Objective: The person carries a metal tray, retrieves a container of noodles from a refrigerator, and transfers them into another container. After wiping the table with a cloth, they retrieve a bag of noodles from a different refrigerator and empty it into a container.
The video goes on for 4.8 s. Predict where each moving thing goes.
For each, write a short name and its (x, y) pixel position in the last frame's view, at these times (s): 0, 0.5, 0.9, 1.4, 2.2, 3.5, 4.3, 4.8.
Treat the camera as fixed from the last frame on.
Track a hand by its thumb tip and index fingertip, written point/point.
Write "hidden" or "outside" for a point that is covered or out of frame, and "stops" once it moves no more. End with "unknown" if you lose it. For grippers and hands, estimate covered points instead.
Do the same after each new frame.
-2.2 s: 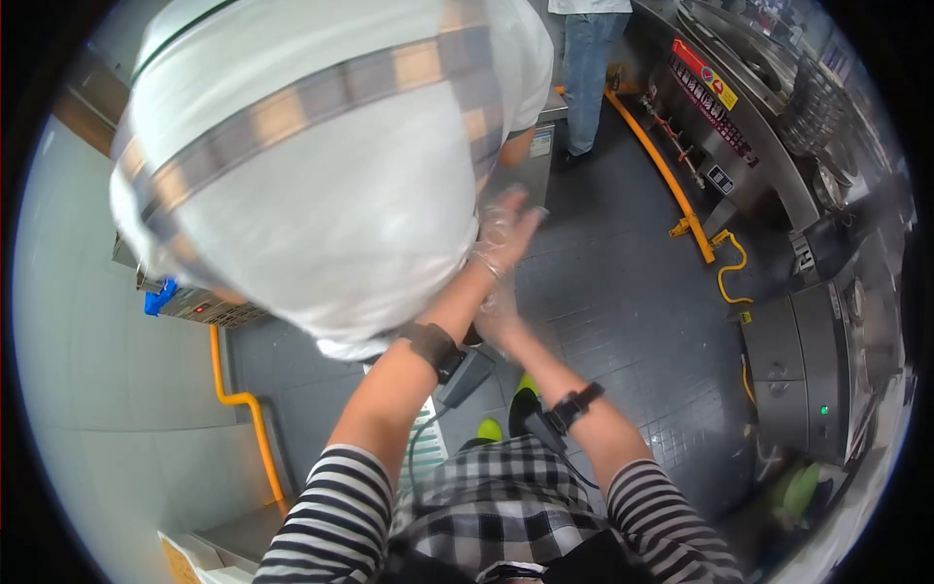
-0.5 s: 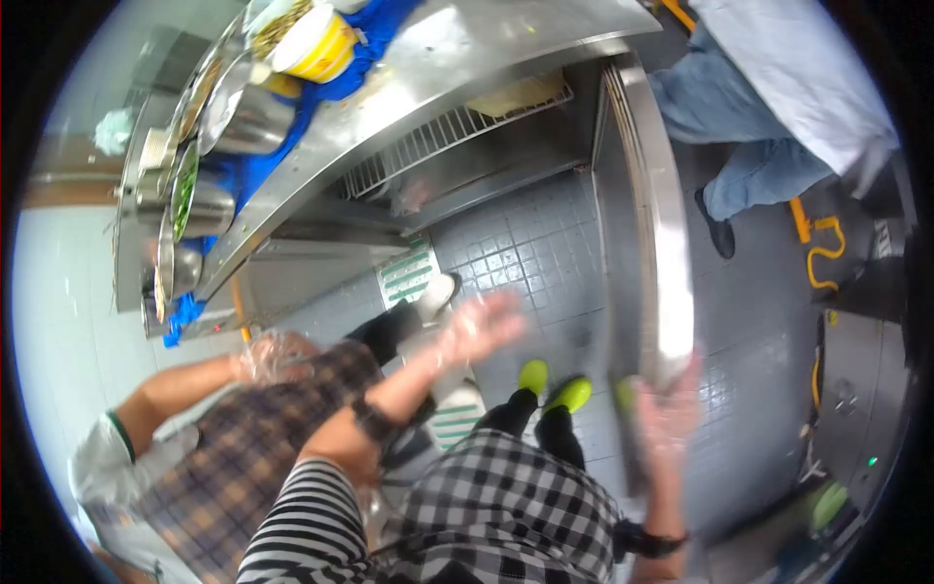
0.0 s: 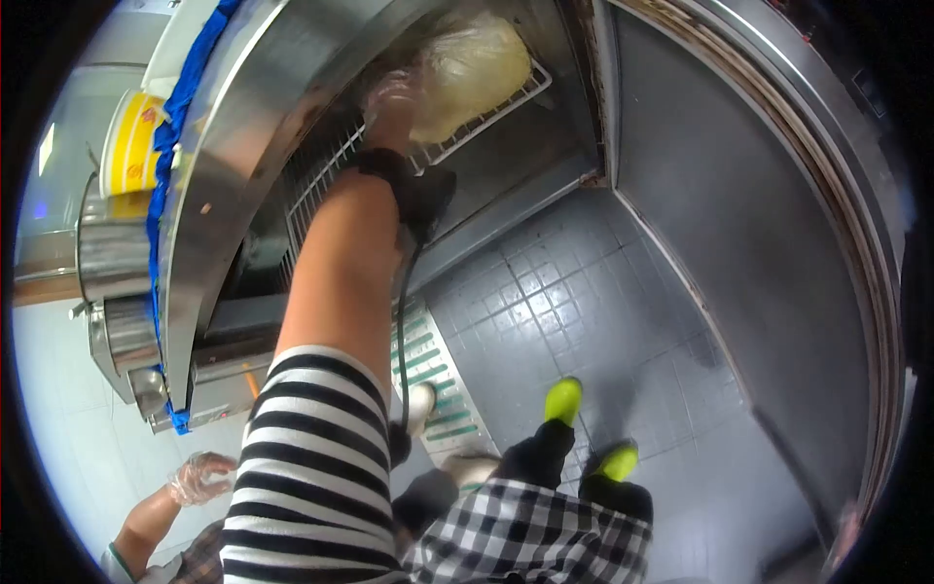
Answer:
clear plastic noodle bag: (464, 76) (455, 85) outside outside hidden hidden hidden hidden
bundle of yellow noodles: (467, 79) (455, 85) outside outside hidden hidden hidden hidden
left hand: (413, 84)/(391, 74) (381, 117)/(377, 121) (366, 408)/(368, 390) outside outside unknown

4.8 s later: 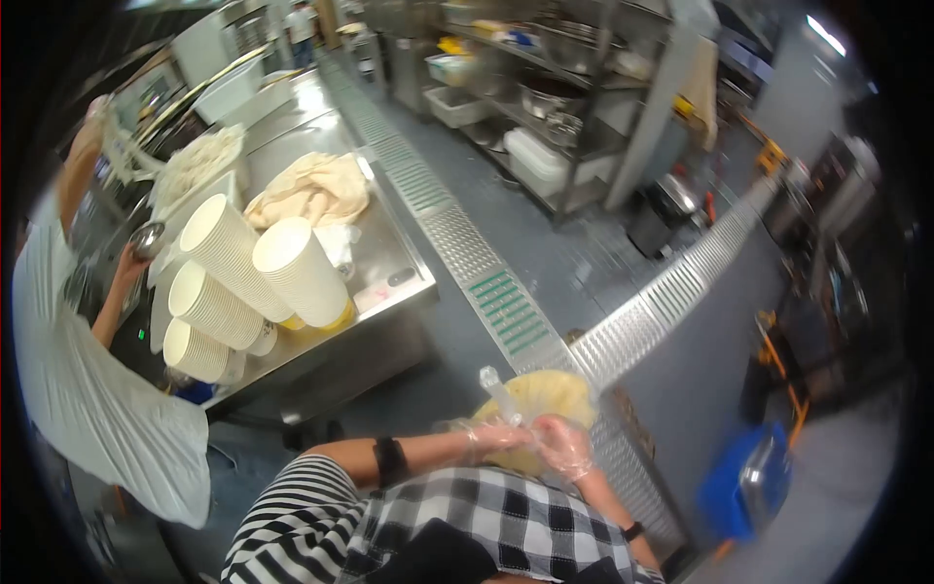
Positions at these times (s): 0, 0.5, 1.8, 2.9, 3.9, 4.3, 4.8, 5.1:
clear plastic noodle bag: (537, 409) (532, 232) (393, 68) (336, 55) (291, 64) (277, 84) (240, 94) (223, 107)
bundle of yellow noodles: (543, 403) (532, 229) (395, 69) (335, 56) (291, 64) (277, 84) (240, 94) (223, 108)
left hand: (536, 440)/(527, 446) (534, 244)/(542, 242) (398, 46)/(398, 48) (338, 39)/(340, 42) (292, 57)/(294, 58) (278, 75)/(280, 80) (242, 83)/(243, 84) (227, 93)/(227, 94)
right hand: (536, 440)/(541, 426) (553, 239)/(548, 235) (409, 63)/(407, 62) (346, 52)/(346, 53) (296, 59)/(299, 60) (283, 76)/(285, 76) (244, 88)/(246, 89) (230, 100)/(230, 103)

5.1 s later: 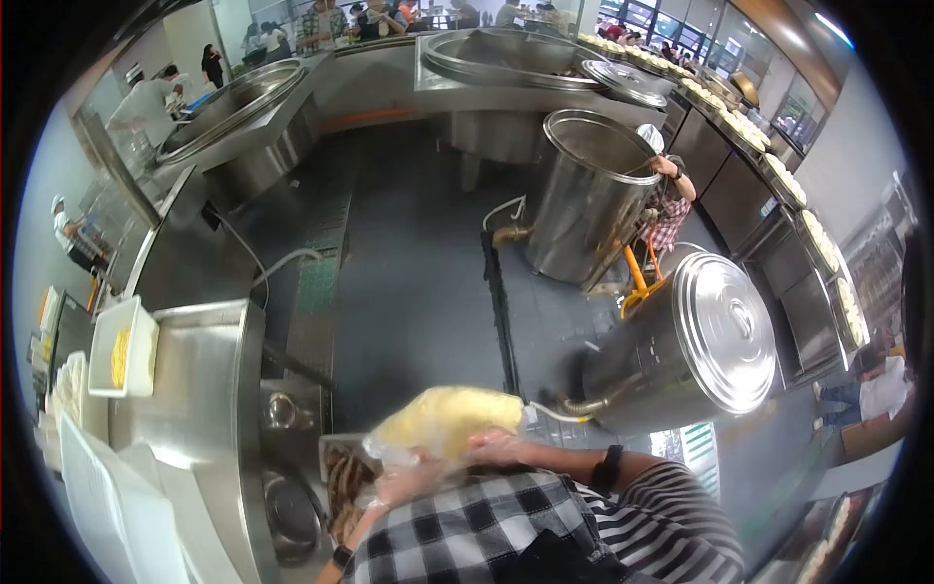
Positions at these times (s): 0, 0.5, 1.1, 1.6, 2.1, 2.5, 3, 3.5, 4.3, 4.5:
clear plastic noodle bag: (445, 423) (404, 358) (301, 275) (204, 315) (213, 371) (209, 388) (195, 365) (189, 381) stops
bundle of yellow noodles: (452, 419) (403, 353) (303, 272) (213, 312) (210, 367) (200, 379) (186, 362) (179, 382) stops
left hand: (452, 472)/(441, 476) (373, 363)/(373, 359) (248, 204)/(249, 209) (152, 229)/(153, 232) (155, 346)/(157, 345) (160, 401)/(161, 406) (136, 356)/(131, 362) (72, 365)/(74, 374) (134, 385)/(125, 400) (132, 383)/(123, 399)
right hand: (467, 462)/(468, 457) (404, 348)/(413, 354) (281, 229)/(280, 223) (154, 286)/(139, 277) (151, 319)/(152, 323) (144, 343)/(148, 346) (146, 328)/(150, 341) (135, 339)/(139, 351) (136, 350)/(135, 357) (136, 334)/(139, 342)

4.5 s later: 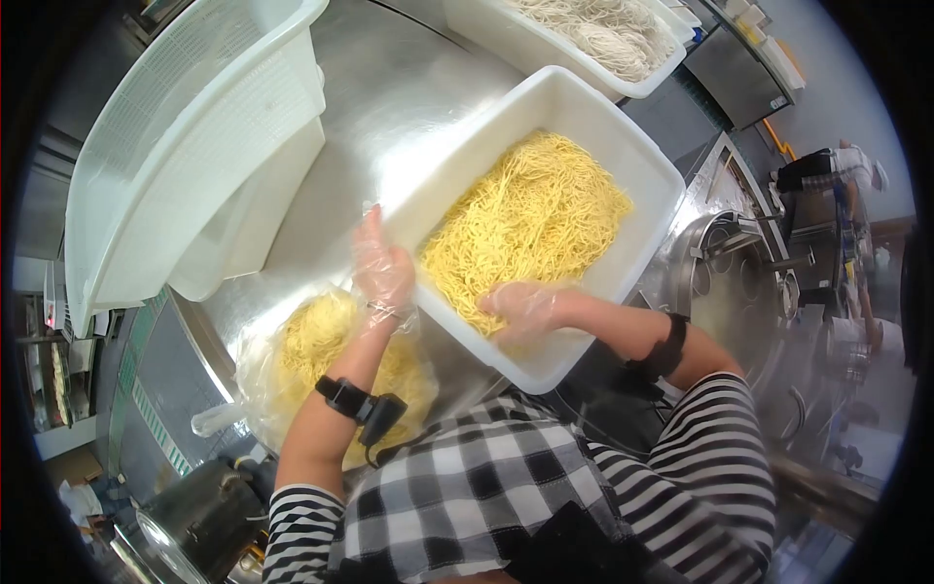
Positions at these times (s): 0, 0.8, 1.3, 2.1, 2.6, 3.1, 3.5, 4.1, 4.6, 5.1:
clear plastic noodle bag: (333, 368) (333, 368) (333, 368) (327, 395) (351, 373) (357, 382) (329, 389) (539, 224) (513, 218) (526, 212)
loose yellow noodles: (525, 231) (512, 243) (521, 232) (498, 308) stops
bundle of yellow noodles: (330, 355) (330, 355) (330, 355) (330, 384) (357, 360) (371, 372) (349, 375) (544, 220) stops
left hand: (391, 251)/(374, 207) (385, 248)/(375, 205) (386, 249)/(373, 208) (273, 411)/(253, 397) (287, 414)/(272, 401) (302, 433)/(294, 420) (200, 436)/(212, 397) (471, 177)/(462, 165) (468, 107)/(475, 106) (447, 176)/(453, 172)
right hand: (496, 315)/(493, 300) (567, 209)/(578, 166) (630, 140)/(626, 94) (346, 410)/(314, 359) (416, 336)/(419, 328) (438, 370)/(431, 361) (469, 373)/(446, 353) (645, 229)/(632, 231) (563, 282)/(573, 258) (590, 237)/(585, 216)

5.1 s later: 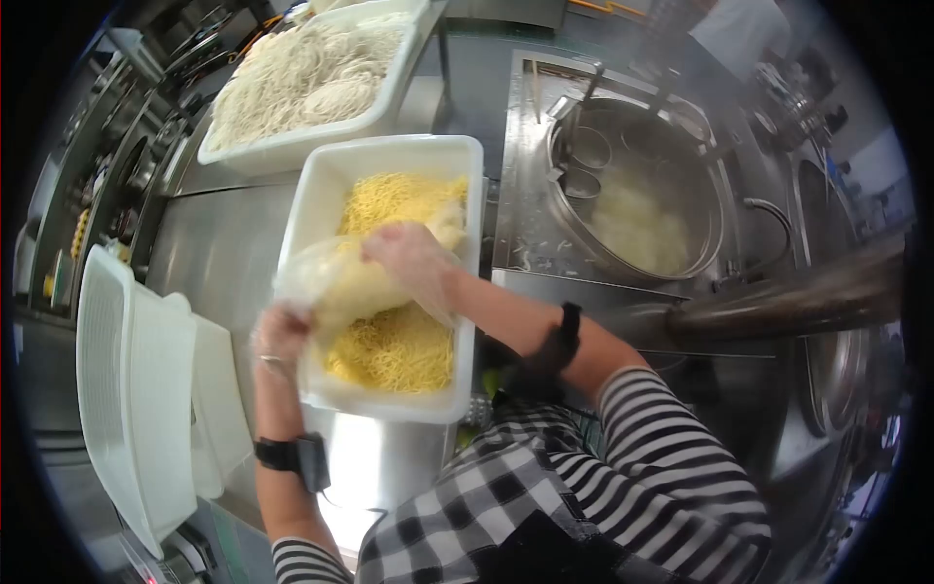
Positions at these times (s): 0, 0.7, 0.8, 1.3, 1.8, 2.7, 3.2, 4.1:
clear plastic noodle bag: (365, 274) (389, 239) (385, 240) (389, 236) (384, 241) (412, 237) (360, 245) (371, 243)
bundle of yellow noodles: (379, 270) (384, 241) stops
left hand: (294, 298)/(297, 292) (350, 247)/(338, 229) (349, 246)/(337, 228) (336, 262)/(317, 248) (328, 313)/(316, 305) (378, 292)/(332, 284) (309, 288)/(280, 275) (292, 295)/(296, 291)
right hand: (383, 267)/(369, 257) (517, 365)/(507, 354) (599, 395)/(592, 395) (759, 274)/(760, 270) (737, 256)/(734, 254) (792, 309)/(788, 319) (628, 184)/(626, 184) (421, 225)/(418, 223)

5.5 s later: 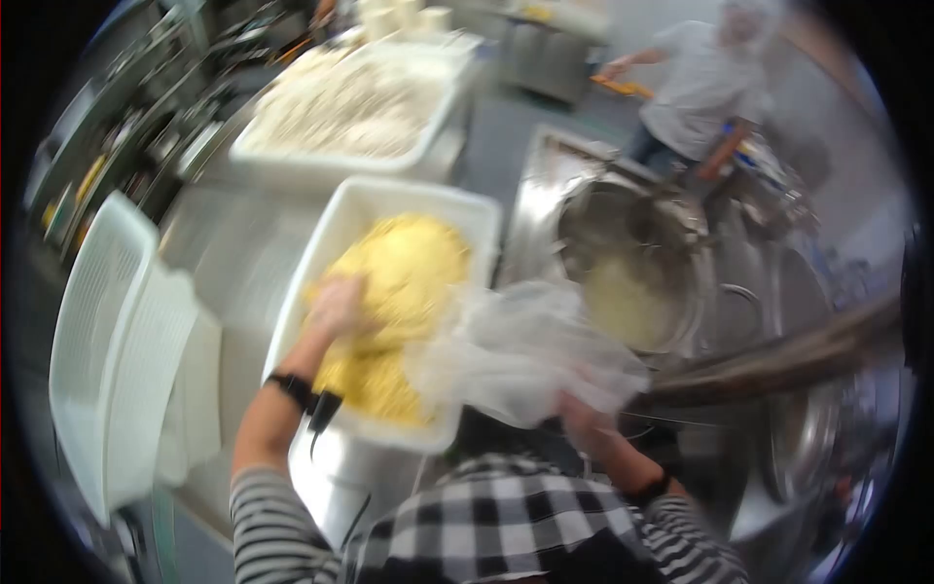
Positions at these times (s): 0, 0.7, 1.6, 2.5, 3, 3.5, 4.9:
clear plastic noodle bag: (525, 353) (620, 315) (560, 361) (540, 392) (509, 399) outside hidden
bundle of yellow noodles: (401, 280) (412, 270) (404, 270) (396, 271) (377, 279) (377, 279) hidden
left hand: (370, 321)/(361, 286) (382, 219)/(372, 195) (362, 302)/(342, 254) (374, 303)/(344, 285) (403, 444)/(375, 374) outside/(410, 582) unknown
right hand: (565, 397)/(560, 370) (616, 363)/(624, 347) (578, 423)/(578, 401) (577, 426)/(580, 402) (549, 452)/(539, 426) outside/(426, 578) outside

